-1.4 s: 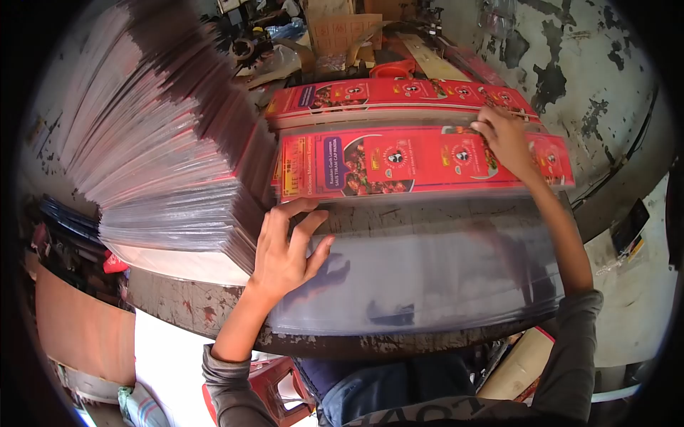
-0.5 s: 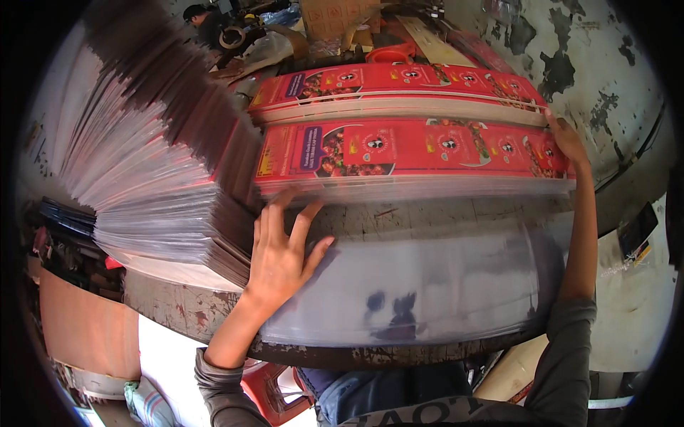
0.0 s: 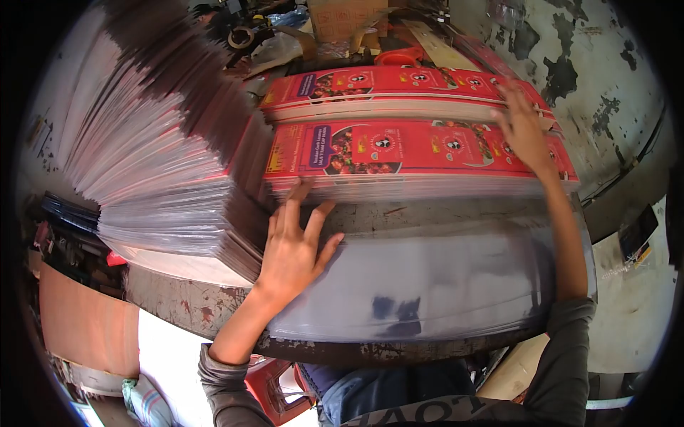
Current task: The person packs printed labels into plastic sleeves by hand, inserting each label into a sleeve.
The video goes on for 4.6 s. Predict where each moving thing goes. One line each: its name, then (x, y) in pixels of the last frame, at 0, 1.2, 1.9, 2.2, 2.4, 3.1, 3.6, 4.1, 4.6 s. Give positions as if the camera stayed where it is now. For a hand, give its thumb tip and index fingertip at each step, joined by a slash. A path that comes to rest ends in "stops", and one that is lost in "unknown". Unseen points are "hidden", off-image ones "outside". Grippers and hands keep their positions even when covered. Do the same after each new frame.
red printed label: (394, 80) (405, 85) (404, 92) (409, 96) (462, 58) outside (347, 4) (481, 189) (488, 205)
clear plastic sleeve: (424, 285) (424, 285) (424, 285) (427, 285) (431, 287) (445, 291) (444, 291) (452, 285) (462, 263)
left hand: (337, 237)/(328, 202) (338, 239)/(334, 209) (359, 295)/(357, 239) (353, 272)/(346, 245) (355, 262)/(349, 250) (351, 261)/(365, 249) (346, 260)/(354, 251) (358, 247)/(344, 239) (333, 225)/(329, 219)
right hand: (496, 107)/(506, 85) (487, 122)/(480, 93) (476, 122)/(496, 69) (496, 107)/(513, 71) (552, 91)/(565, 71) (417, 15)/(413, 19) (456, 106)/(455, 98) (558, 204)/(555, 188) (560, 208)/(562, 193)

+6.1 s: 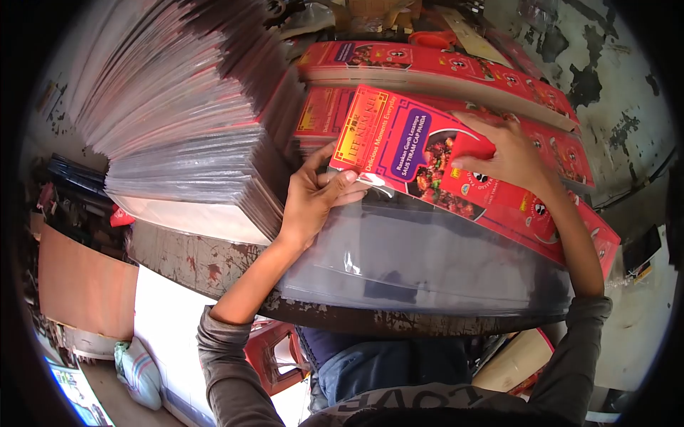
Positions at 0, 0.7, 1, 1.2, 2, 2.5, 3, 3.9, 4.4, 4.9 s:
red printed label: (504, 197) (504, 200) (505, 207) (506, 201) (505, 223) (488, 248) (464, 238) (460, 230) (462, 238) (462, 240)
clear plastic sleeve: (494, 211) (498, 207) (503, 210) (504, 205) (505, 225) (488, 249) (464, 240) (460, 230) (462, 238) (462, 240)
left hand: (351, 169)/(339, 147) (350, 169)/(343, 148) (348, 167)/(344, 147) (345, 160)/(344, 144) (337, 165)/(351, 176) (358, 175)/(342, 140) (382, 237)/(372, 184) (354, 195)/(353, 184) (356, 192)/(349, 186) (355, 189)/(348, 182)
right hand: (457, 166)/(456, 112) (464, 175)/(459, 120) (456, 175)/(453, 131) (461, 169)/(457, 134) (453, 204)/(440, 160) (443, 236)/(420, 186) (499, 262)/(508, 209) (500, 231)/(519, 195) (516, 210)/(528, 203) (520, 208)/(528, 202)

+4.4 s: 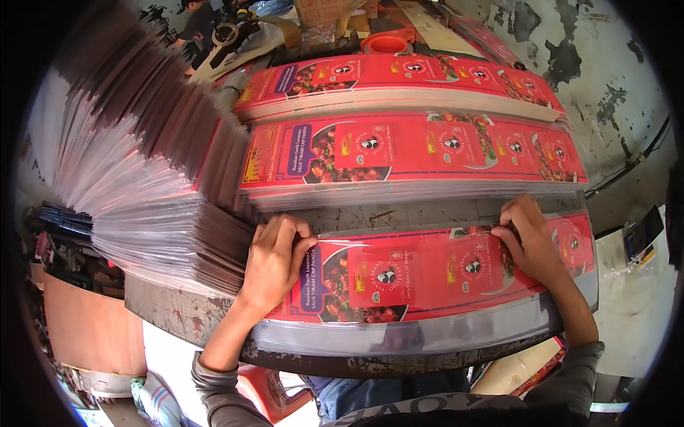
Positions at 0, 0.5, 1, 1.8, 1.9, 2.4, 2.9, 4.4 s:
red printed label: (433, 272) (433, 274) (433, 147) (412, 146) stops
clear plastic sleeve: (433, 272) (433, 274) (433, 147) (412, 146) stops
red printed label: (383, 69) (383, 69) (383, 69) (383, 69) (383, 69) (383, 69) (396, 67) outside
clear plastic sleeve: (417, 336) (417, 336) (417, 336) (417, 336) (417, 336) (417, 336) (417, 336) (432, 315)
left hand: (310, 240)/(300, 237) (308, 238)/(297, 235) (339, 268)/(320, 215) (312, 247)/(301, 207) (314, 247)/(304, 209) (325, 254)/(316, 235) (338, 275)/(324, 249) (319, 273)/(328, 274)
right hand: (495, 232)/(508, 223) (500, 228)/(508, 222) (522, 124)/(524, 118) (350, 174)/(336, 115) (357, 113)/(346, 62) (405, 68)/(427, 49) (407, 64)/(432, 34) outside

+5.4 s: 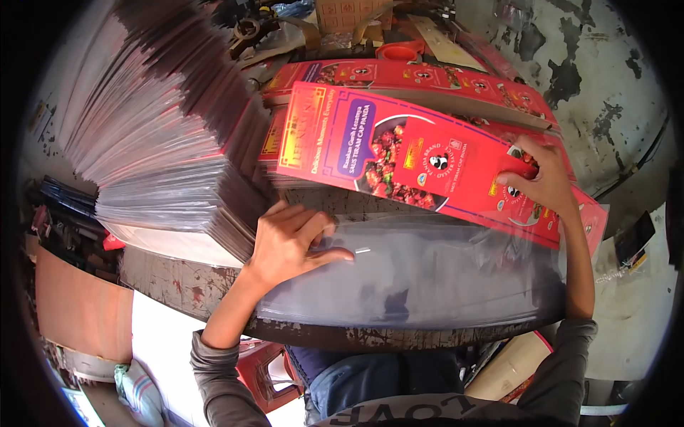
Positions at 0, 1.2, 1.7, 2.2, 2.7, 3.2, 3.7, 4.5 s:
red printed label: (478, 174) (458, 184) (442, 215) (459, 203) (466, 220) (450, 239) (437, 233) (437, 242)
clear plastic sleeve: (433, 256) (454, 212) (453, 223) (468, 210) (475, 223) (452, 240) (439, 237) (433, 251)
left hand: (342, 240)/(324, 230) (310, 193)/(302, 183) (311, 195)/(308, 186) (314, 193)/(311, 185) (308, 192)/(314, 188) (348, 256)/(330, 185) (354, 278)/(353, 209) (348, 257)/(344, 198)
right hand: (497, 182)/(512, 159) (489, 197)/(503, 171) (415, 187)/(437, 157) (437, 186)/(451, 144) (434, 212)/(447, 175) (406, 226)/(425, 194) (490, 272)/(500, 209) (493, 237)/(505, 205)

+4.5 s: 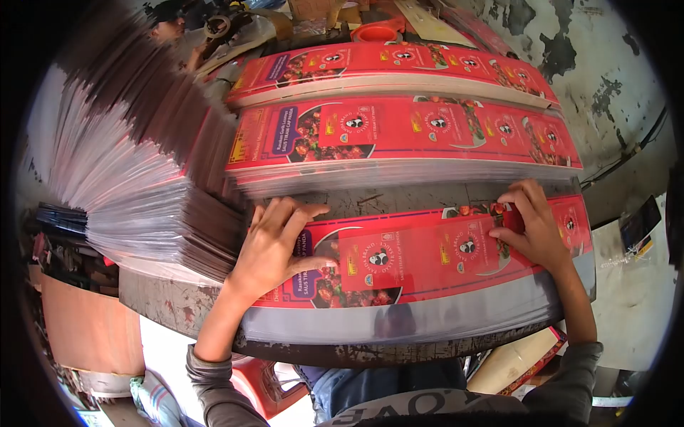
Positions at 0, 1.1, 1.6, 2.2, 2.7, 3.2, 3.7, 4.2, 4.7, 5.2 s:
red printed label: (425, 254) (429, 251) (429, 255) (432, 262) (431, 263) (431, 268) (432, 272) (443, 192) (412, 132) (398, 125)
clear plastic sleeve: (425, 254) (429, 251) (429, 255) (432, 262) (431, 263) (431, 268) (432, 272) (443, 192) (412, 132) (398, 125)
left hand: (331, 271)/(319, 207) (326, 255)/(308, 208) (331, 283)/(318, 219) (330, 266)/(318, 225) (328, 263)/(317, 226) (325, 257)/(308, 229) (314, 241)/(303, 233) (292, 248)/(257, 225) (312, 243)/(307, 216) (310, 236)/(304, 203)
right hand: (491, 236)/(504, 200) (492, 249)/(505, 199) (490, 246)/(502, 199) (491, 238)/(504, 211) (500, 224)/(514, 217) (503, 218)/(515, 215) (505, 216)/(513, 213) (543, 149)/(550, 149) (429, 161)/(430, 122) (396, 48)/(409, 26)

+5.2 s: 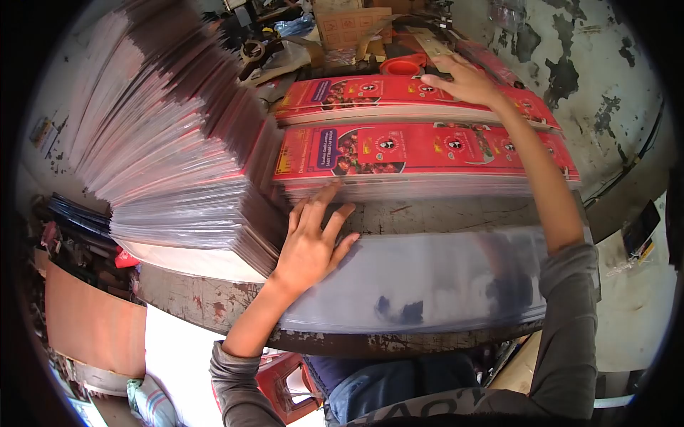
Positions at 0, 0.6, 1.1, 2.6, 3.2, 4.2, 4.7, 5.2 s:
red printed label: (403, 89) (403, 89) (403, 89) (403, 89) (437, 52) (433, 90) (462, 204) (484, 191)
clear plastic sleeve: (433, 281) (433, 281) (433, 281) (433, 281) (440, 280) (442, 281) (436, 276) (451, 242)
left hand: (351, 237)/(348, 207) (351, 240)/(351, 212) (368, 275)/(365, 235) (366, 269)/(359, 234) (347, 254)/(355, 247) (346, 248)/(356, 241) (353, 249)/(335, 236) (329, 217)/(320, 202)
right hand: (423, 82)/(432, 63) (433, 87)/(450, 81) (435, 82)/(449, 78) (432, 92)/(454, 81) (487, 52)/(496, 51) (503, 114)/(510, 118) (512, 188)/(531, 185) (529, 178)/(546, 180)

